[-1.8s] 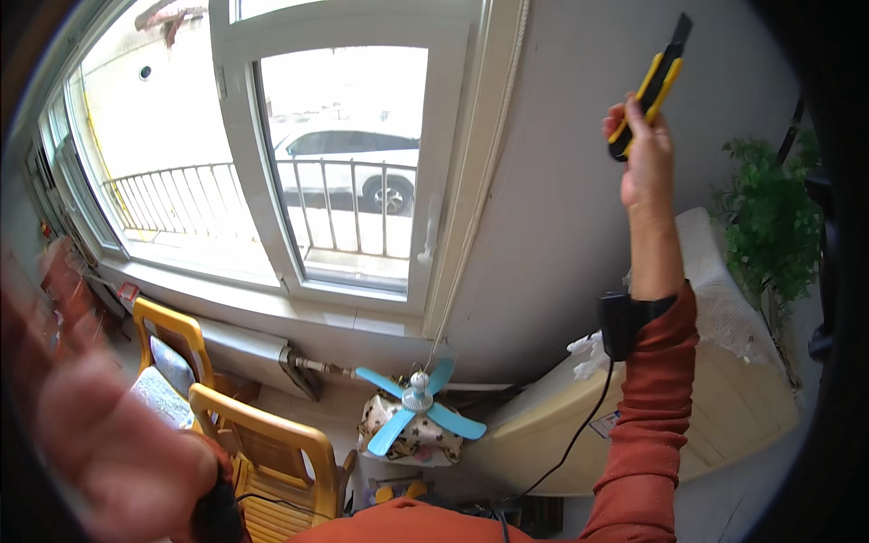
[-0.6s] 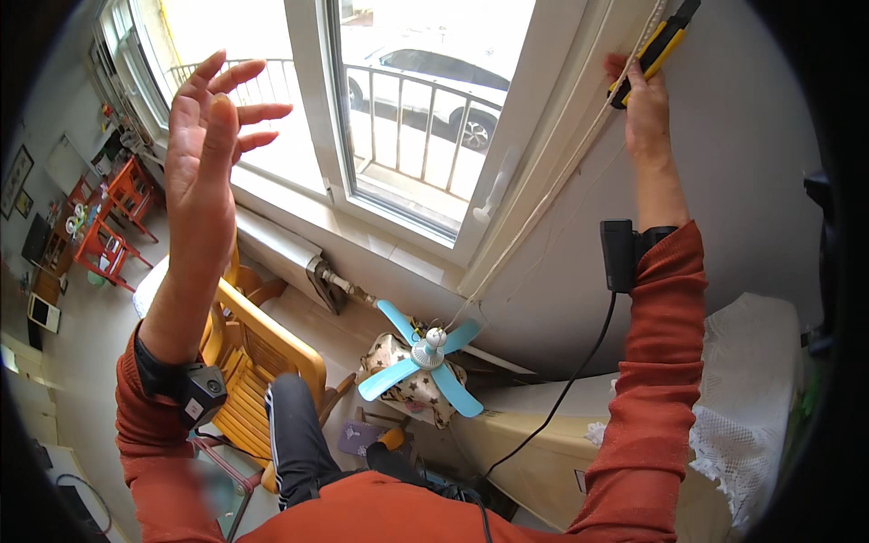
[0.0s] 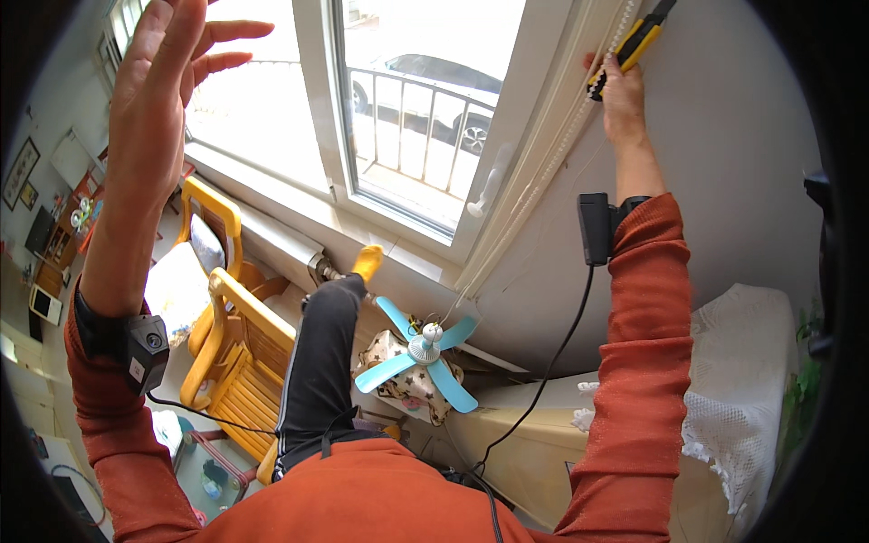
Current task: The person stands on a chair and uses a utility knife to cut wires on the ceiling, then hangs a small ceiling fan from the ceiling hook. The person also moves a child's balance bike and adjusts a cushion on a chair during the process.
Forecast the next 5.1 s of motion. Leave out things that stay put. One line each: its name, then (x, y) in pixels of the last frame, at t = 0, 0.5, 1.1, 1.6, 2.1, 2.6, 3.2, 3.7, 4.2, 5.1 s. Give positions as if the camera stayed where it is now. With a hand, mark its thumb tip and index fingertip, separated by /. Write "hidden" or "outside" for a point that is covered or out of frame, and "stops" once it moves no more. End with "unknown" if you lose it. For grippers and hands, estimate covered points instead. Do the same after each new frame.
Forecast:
yellow and black utility knife: (634, 43) (633, 52) (703, 42) hidden hidden hidden hidden hidden hidden hidden
white power cord: (530, 197) (530, 197) (530, 197) (530, 197) (530, 197) (530, 197) (530, 197) (530, 197) outside hidden
left hand: (176, 13)/outside (503, 80)/(484, 49) (578, 87)/(551, 26) (594, 91)/(569, 14) (586, 96)/(565, 17) (594, 95)/(559, 21) (586, 98)/(561, 16) outside unknown
right hand: (607, 51)/(596, 53) (607, 60)/(604, 60) (669, 52)/(671, 51) unknown

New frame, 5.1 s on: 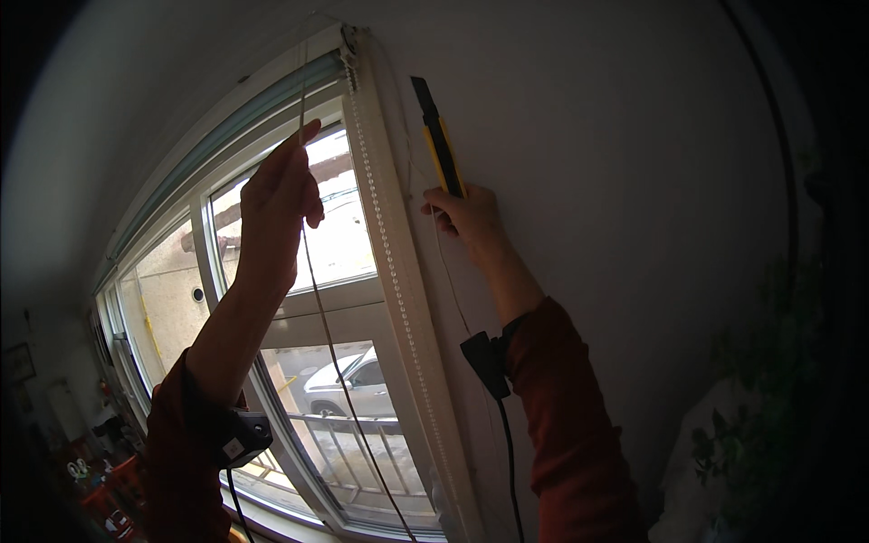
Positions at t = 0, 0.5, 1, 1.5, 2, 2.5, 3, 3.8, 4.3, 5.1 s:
yellow and black utility knife: (440, 148) (445, 148) (449, 147) (442, 147) (448, 145) (431, 147) (428, 159) (463, 153) (463, 153) (453, 140)
white power cord: (307, 251) (393, 261) (406, 277) (359, 287) (349, 288) (343, 280) (325, 284) (305, 296) (350, 309) (318, 311)
thin white string: (437, 232) (437, 234) (445, 232) (445, 232) (443, 231) (449, 237) (449, 244) (448, 252) (449, 254) (418, 257)
left hand: (304, 153)/(319, 133) (409, 168)/(421, 127) (404, 224)/(419, 190) (363, 258)/(379, 222) (354, 267)/(370, 230) (346, 223)/(357, 199) (320, 211)/(339, 201) (305, 221)/(333, 211) (353, 241)/(378, 227) (318, 238)/(349, 224)
right hand: (427, 195)/(431, 201) (431, 193)/(434, 199) (435, 191)/(438, 200) (432, 196)/(434, 198) (432, 193)/(435, 197) (429, 204)/(437, 213) (427, 209)/(432, 215) (438, 211)/(442, 216) (437, 215)/(438, 224) (416, 211)/(419, 218)

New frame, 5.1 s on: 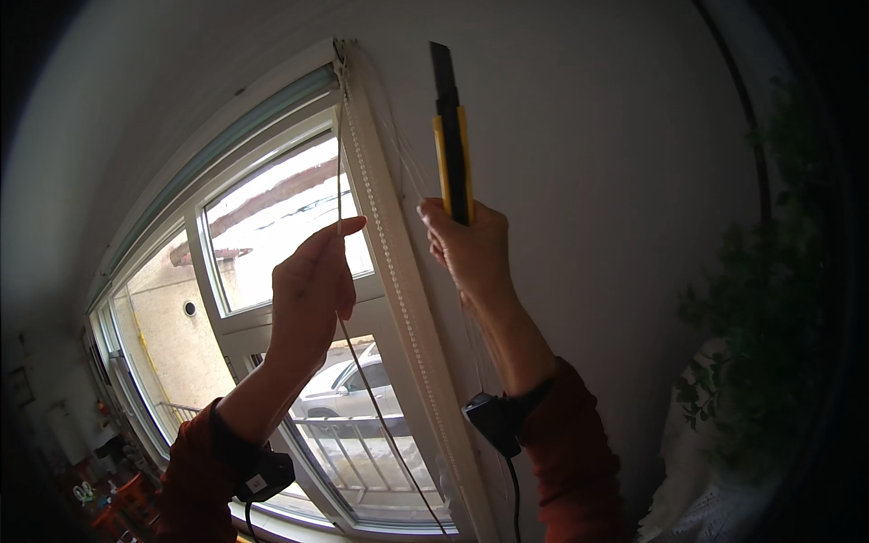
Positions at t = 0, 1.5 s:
yellow and black utility knife: (452, 144) (488, 157)
thin white string: (443, 244) (473, 251)
right hand: (421, 210)/(423, 216) (459, 213)/(469, 233)

